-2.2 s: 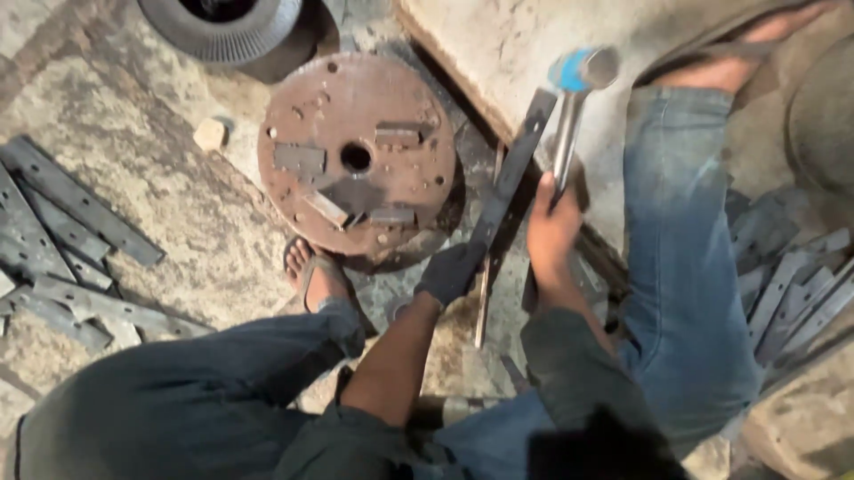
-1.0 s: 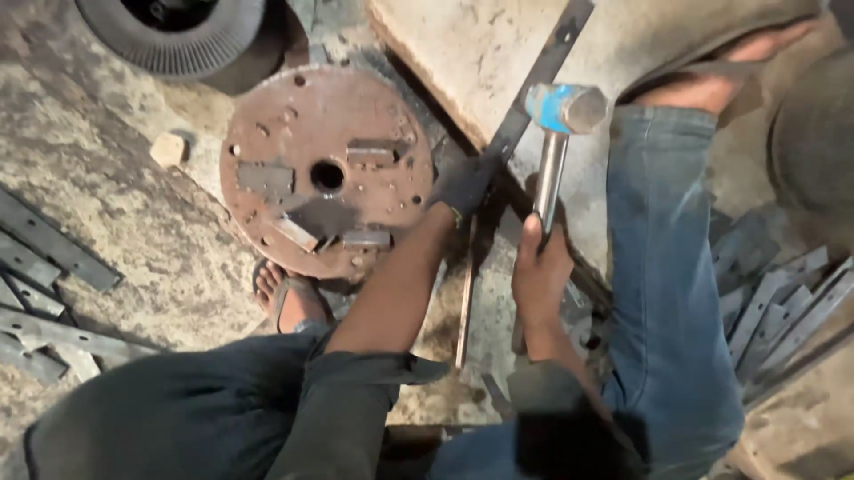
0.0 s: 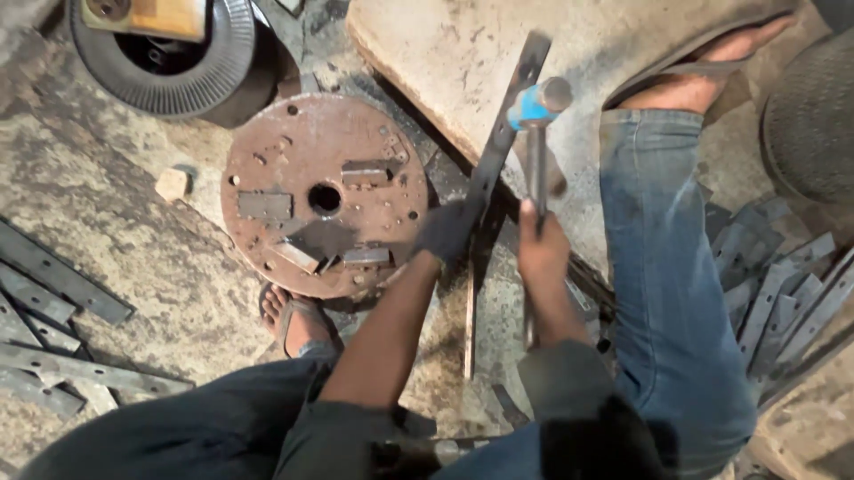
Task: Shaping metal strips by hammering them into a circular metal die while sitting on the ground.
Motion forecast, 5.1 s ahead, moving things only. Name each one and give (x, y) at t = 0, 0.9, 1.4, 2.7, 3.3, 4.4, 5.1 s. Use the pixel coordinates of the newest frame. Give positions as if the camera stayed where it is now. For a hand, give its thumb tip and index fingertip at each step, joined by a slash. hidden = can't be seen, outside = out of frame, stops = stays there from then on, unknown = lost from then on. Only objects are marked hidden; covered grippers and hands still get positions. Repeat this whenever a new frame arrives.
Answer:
blue-headed hammer: (536, 163) (590, 254) (568, 370) stops
flat grey metal strip with holes: (503, 131) (483, 230) (505, 233) (527, 241) (549, 252) (536, 270) (539, 262)
long thin rusty metal bar: (471, 280) (471, 280) (471, 280) (471, 244) (530, 263) (538, 252) (536, 257)
left hand: (480, 201)/(468, 212) (476, 305)/(470, 327) (521, 356)/(508, 354) (476, 235)/(475, 234) (541, 261)/(524, 216) (536, 253)/(533, 219) (542, 263)/(533, 217)
right hand: (529, 206)/(532, 217) (552, 201)/(575, 199) (488, 235)/(506, 231) (515, 263)/(518, 257) (547, 269)/(535, 248) (544, 268)/(534, 251) (532, 279)/(535, 254)

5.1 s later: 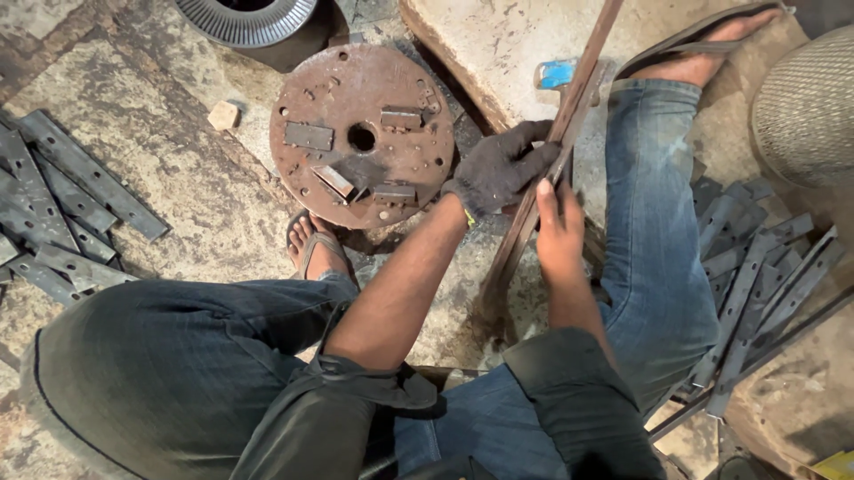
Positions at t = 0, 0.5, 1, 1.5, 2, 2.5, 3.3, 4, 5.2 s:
flat grey metal strip with holes: (552, 180) (567, 175) (565, 179) (561, 183) (560, 183) (582, 188) (560, 186) stops
right hand: (546, 190)/(549, 178) (574, 175)/(561, 204) (569, 176)/(560, 196) (569, 176)/(559, 197) (567, 177)/(557, 196) (612, 181)/(584, 178) (566, 180)/(557, 215) (573, 176)/(567, 220) (576, 174)/(568, 214)

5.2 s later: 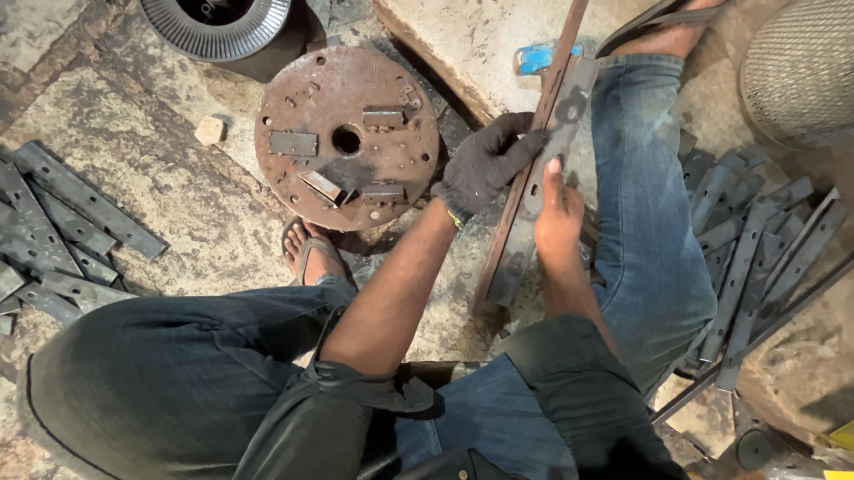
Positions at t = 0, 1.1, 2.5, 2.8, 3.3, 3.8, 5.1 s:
blue-headed hammer: (542, 72) (542, 72) (542, 72) (542, 72) (542, 72) (529, 119) (400, 137)
flat grey metal strip with holes: (542, 176) (543, 181) (468, 172) (435, 191) (414, 177) (373, 161) (369, 160)
long thin rusty metal bar: (530, 149) (528, 158) (459, 246) (392, 253) stops
left hand: (539, 139)/(540, 125) (540, 144)/(539, 128) (474, 212)/(464, 218) (433, 208)/(432, 218) (415, 221)/(411, 209) (380, 217)/(380, 205) (377, 216)/(374, 219)
right hand: (555, 166)/(552, 206) (555, 168)/(551, 210) (478, 205)/(499, 201) (452, 185)/(437, 175) (460, 156)/(482, 136) (533, 184)/(565, 171) (433, 177)/(453, 187)

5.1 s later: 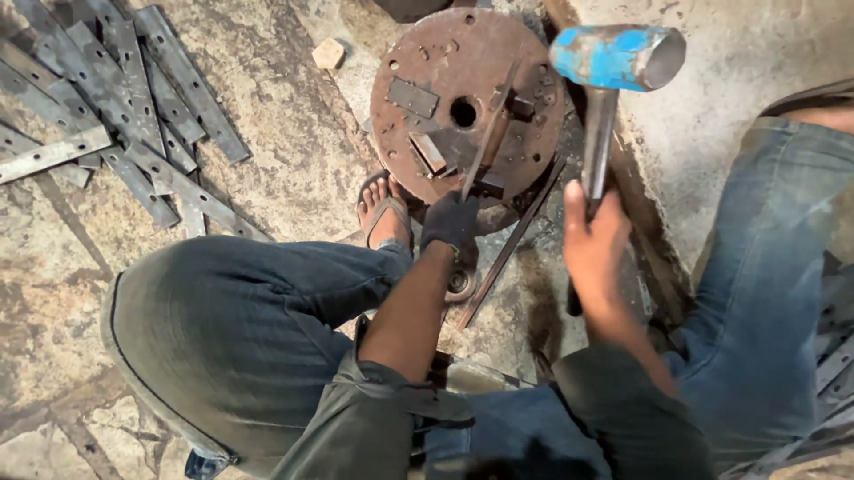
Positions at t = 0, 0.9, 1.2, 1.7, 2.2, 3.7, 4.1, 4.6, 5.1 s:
blue-headed hammer: (596, 147) (525, 175) (555, 146) (533, 160) (492, 174) (498, 138) (507, 173) (539, 188) (524, 194)
flat grey metal strip with holes: (487, 137) (485, 171) (486, 153) (476, 140) (479, 157) (481, 138) (482, 150) (482, 151) (476, 160)
left hand: (474, 197)/(467, 198) (470, 215)/(462, 221) (476, 209)/(468, 211) (472, 192)/(467, 193) (474, 194)/(467, 201) (473, 197)/(470, 201) (479, 186)/(474, 187) (476, 232)/(468, 222) (467, 227)/(463, 233)
right hand: (571, 187)/(582, 202) (529, 208)/(550, 215) (552, 186)/(575, 186) (550, 203)/(568, 207) (526, 204)/(549, 203) (531, 182)/(555, 188) (520, 206)/(542, 219) (527, 201)/(549, 215) (521, 198)/(541, 207)

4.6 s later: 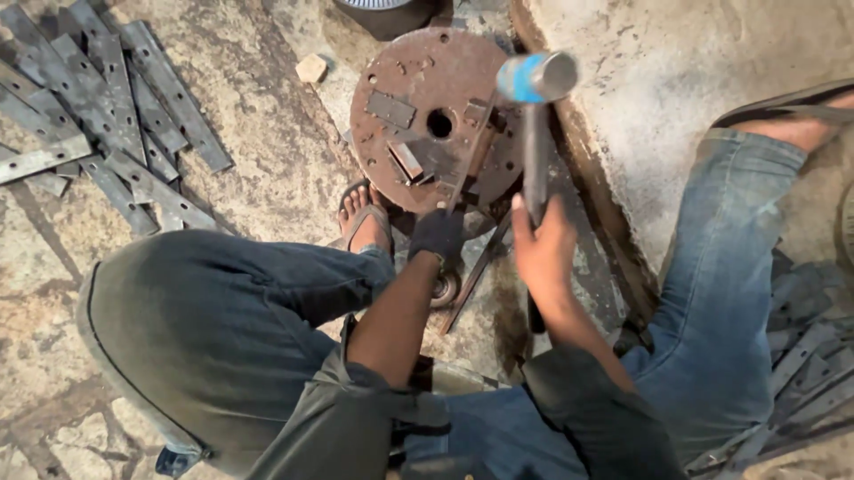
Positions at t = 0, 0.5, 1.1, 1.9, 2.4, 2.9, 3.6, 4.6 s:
blue-headed hammer: (535, 151) (516, 148) (538, 148) (497, 158) (537, 132) (540, 144) (528, 149) (508, 152)
flat grey metal strip with holes: (471, 155) (466, 162) (459, 158) (459, 132) (472, 129) (466, 142) (473, 146) (464, 165)
left hand: (465, 233)/(458, 224) (457, 228)/(453, 235) (452, 213)/(448, 219) (461, 182)/(456, 191) (468, 183)/(462, 191) (455, 197)/(452, 199) (463, 200)/(457, 204) (454, 226)/(452, 227)
right hand: (516, 200)/(537, 214) (510, 198)/(529, 206) (516, 199)/(537, 202) (491, 204)/(506, 208) (519, 179)/(539, 185) (523, 194)/(541, 206) (514, 193)/(531, 200) (505, 194)/(523, 198)

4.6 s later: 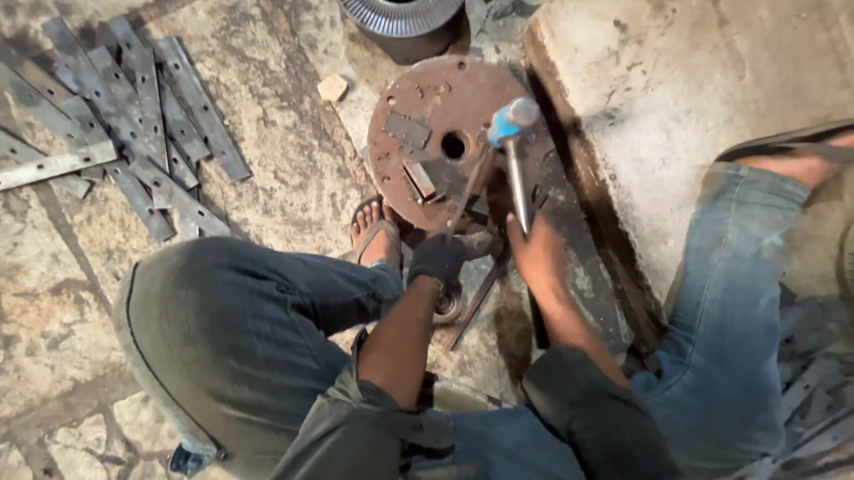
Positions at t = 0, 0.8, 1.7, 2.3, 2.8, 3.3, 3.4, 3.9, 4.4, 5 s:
blue-headed hammer: (516, 176) (541, 162) (553, 167) (527, 187) (517, 179) (521, 179) (526, 173) (526, 178) (550, 180) (655, 209)
flat grey metal strip with holes: (471, 187) (474, 167) (467, 166) (455, 183) (465, 187) (463, 176) (466, 159) (467, 184) (476, 186) (504, 186)
left hand: (460, 245)/(457, 246) (460, 222)/(455, 229) (456, 218)/(449, 227) (451, 246)/(452, 246) (458, 239)/(451, 235) (460, 218)/(457, 228) (457, 212)/(456, 220) (453, 253)/(449, 254) (456, 257)/(450, 251) (509, 247)/(469, 236)
right hand: (512, 216)/(529, 221) (521, 206)/(537, 216) (530, 215)/(548, 229) (515, 232)/(531, 243) (508, 222)/(524, 229) (508, 221)/(524, 229) (511, 223)/(527, 235) (514, 220)/(528, 229) (536, 218)/(556, 221) (636, 241)/(661, 241)

